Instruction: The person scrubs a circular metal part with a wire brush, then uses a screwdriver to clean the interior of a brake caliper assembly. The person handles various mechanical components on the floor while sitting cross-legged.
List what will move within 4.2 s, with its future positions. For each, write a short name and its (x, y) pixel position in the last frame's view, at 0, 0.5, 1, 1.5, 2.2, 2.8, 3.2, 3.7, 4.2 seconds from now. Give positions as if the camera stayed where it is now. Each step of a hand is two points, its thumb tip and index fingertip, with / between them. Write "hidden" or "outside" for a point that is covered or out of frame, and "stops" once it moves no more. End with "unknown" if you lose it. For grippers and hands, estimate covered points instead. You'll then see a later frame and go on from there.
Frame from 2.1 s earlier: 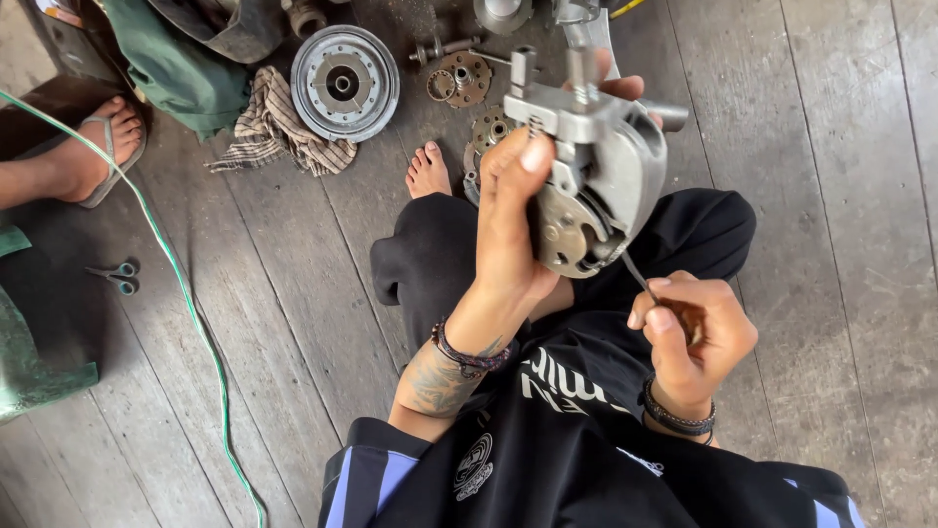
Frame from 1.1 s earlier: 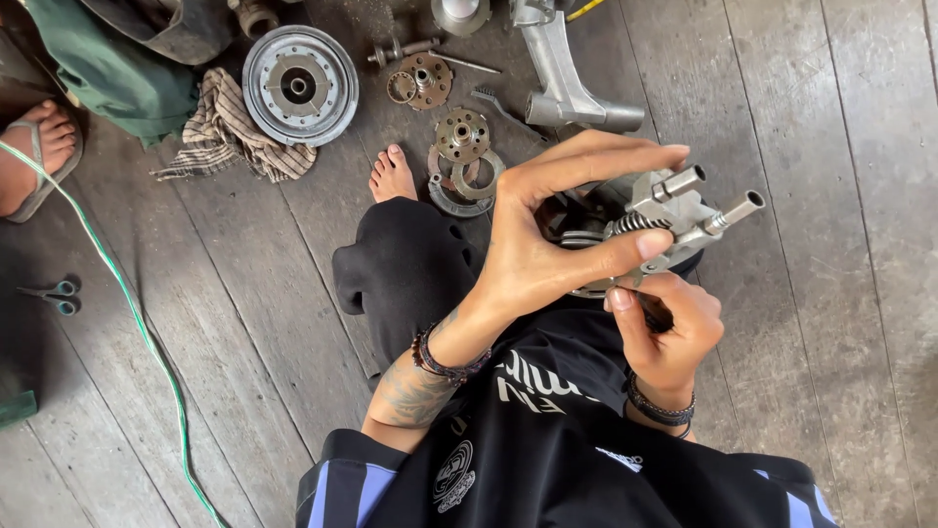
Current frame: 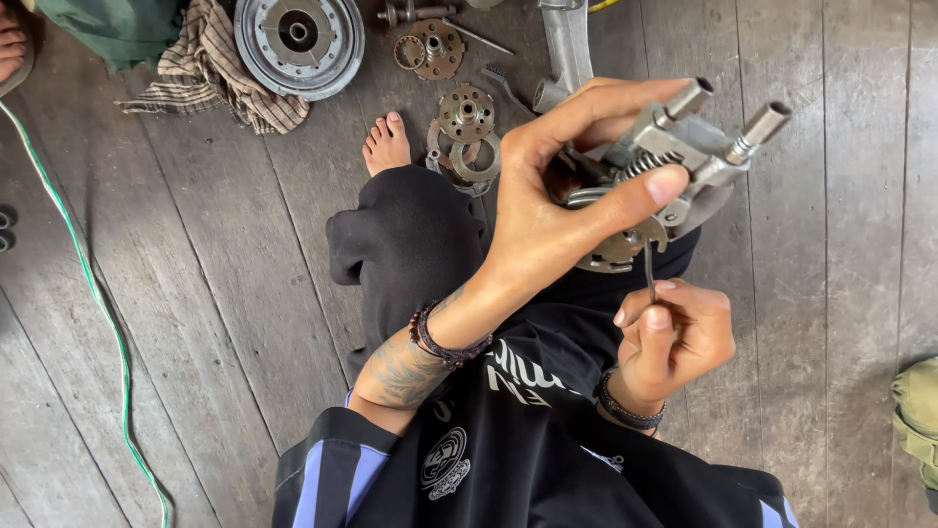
metal caliper assembly with spring and notched disc: (652, 179) (648, 177) (650, 178) (648, 179) (651, 198) (663, 211) (662, 215) (665, 199) (665, 191)
screwdriver with clear blue handle: (654, 301) (643, 301) (659, 301) (663, 289) (701, 303) (722, 308) (718, 309) (710, 306) (699, 304)
left hand: (673, 191)/(679, 97) (656, 172)/(664, 83) (659, 186)/(668, 95) (668, 188)/(666, 97) (674, 218)/(683, 130) (690, 242)/(696, 153) (690, 248)/(696, 164) (692, 230)/(695, 139) (690, 220)/(692, 137)
right hand: (660, 307)/(664, 294) (645, 311)/(653, 301) (663, 307)/(669, 297) (662, 293)/(673, 292) (689, 297)/(701, 295) (710, 297)/(717, 292) (707, 300)/(715, 294) (696, 300)/(708, 294) (688, 302)/(697, 296)

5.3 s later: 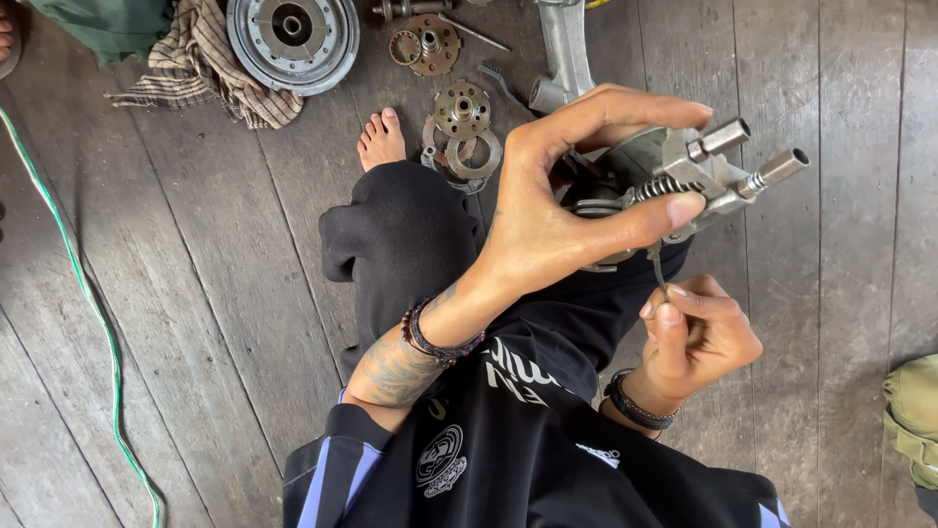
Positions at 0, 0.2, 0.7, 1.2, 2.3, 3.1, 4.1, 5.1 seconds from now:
screwdriver with clear blue handle: (671, 299) (647, 299) (683, 304) (659, 297) (630, 303) (638, 306) (640, 297) (646, 294)
left hand: (686, 215)/(692, 131) (681, 207)/(688, 118) (686, 213)/(692, 127) (688, 209)/(696, 119) (687, 199)/(692, 105) (680, 201)/(687, 106) (682, 209)/(686, 117) (692, 212)/(696, 125)
right hand: (669, 302)/(671, 302) (642, 300)/(648, 298) (683, 310)/(692, 308) (660, 299)/(665, 301) (631, 302)/(631, 303) (639, 305)/(642, 306) (638, 295)/(639, 296) (640, 291)/(641, 290)

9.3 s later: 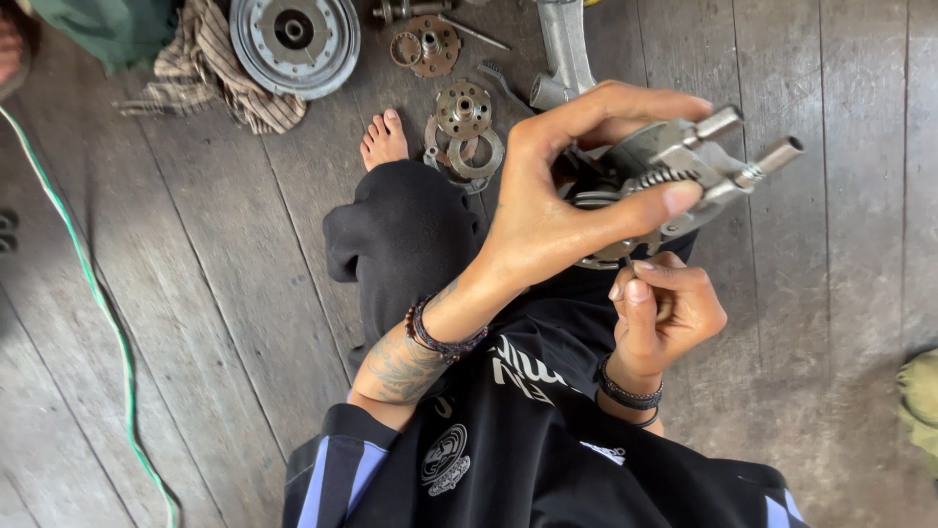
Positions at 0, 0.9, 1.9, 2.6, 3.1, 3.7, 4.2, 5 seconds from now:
metal caliper assembly with spring and notched disc: (663, 186) (723, 217) (721, 171) (662, 155) (683, 224) (650, 224) (648, 223) (674, 218)
screwdriver with clear blue handle: (645, 286) (642, 286) (779, 292) (737, 227) (879, 318) (937, 340) outside (912, 317)
left hand: (682, 204)/(694, 120) (752, 214)/(749, 134) (706, 124)/(809, 61) (650, 84)/(680, 121) (676, 161)/(736, 158) (615, 165)/(668, 169) (625, 162)/(684, 170) (657, 170)/(718, 108)
right hand: (637, 280)/(638, 279) (636, 277)/(625, 265) (739, 299)/(757, 273) (757, 197)/(711, 187) (818, 309)/(765, 301) (900, 338)/(765, 289) (892, 335)/(767, 311) (873, 289)/(770, 272)

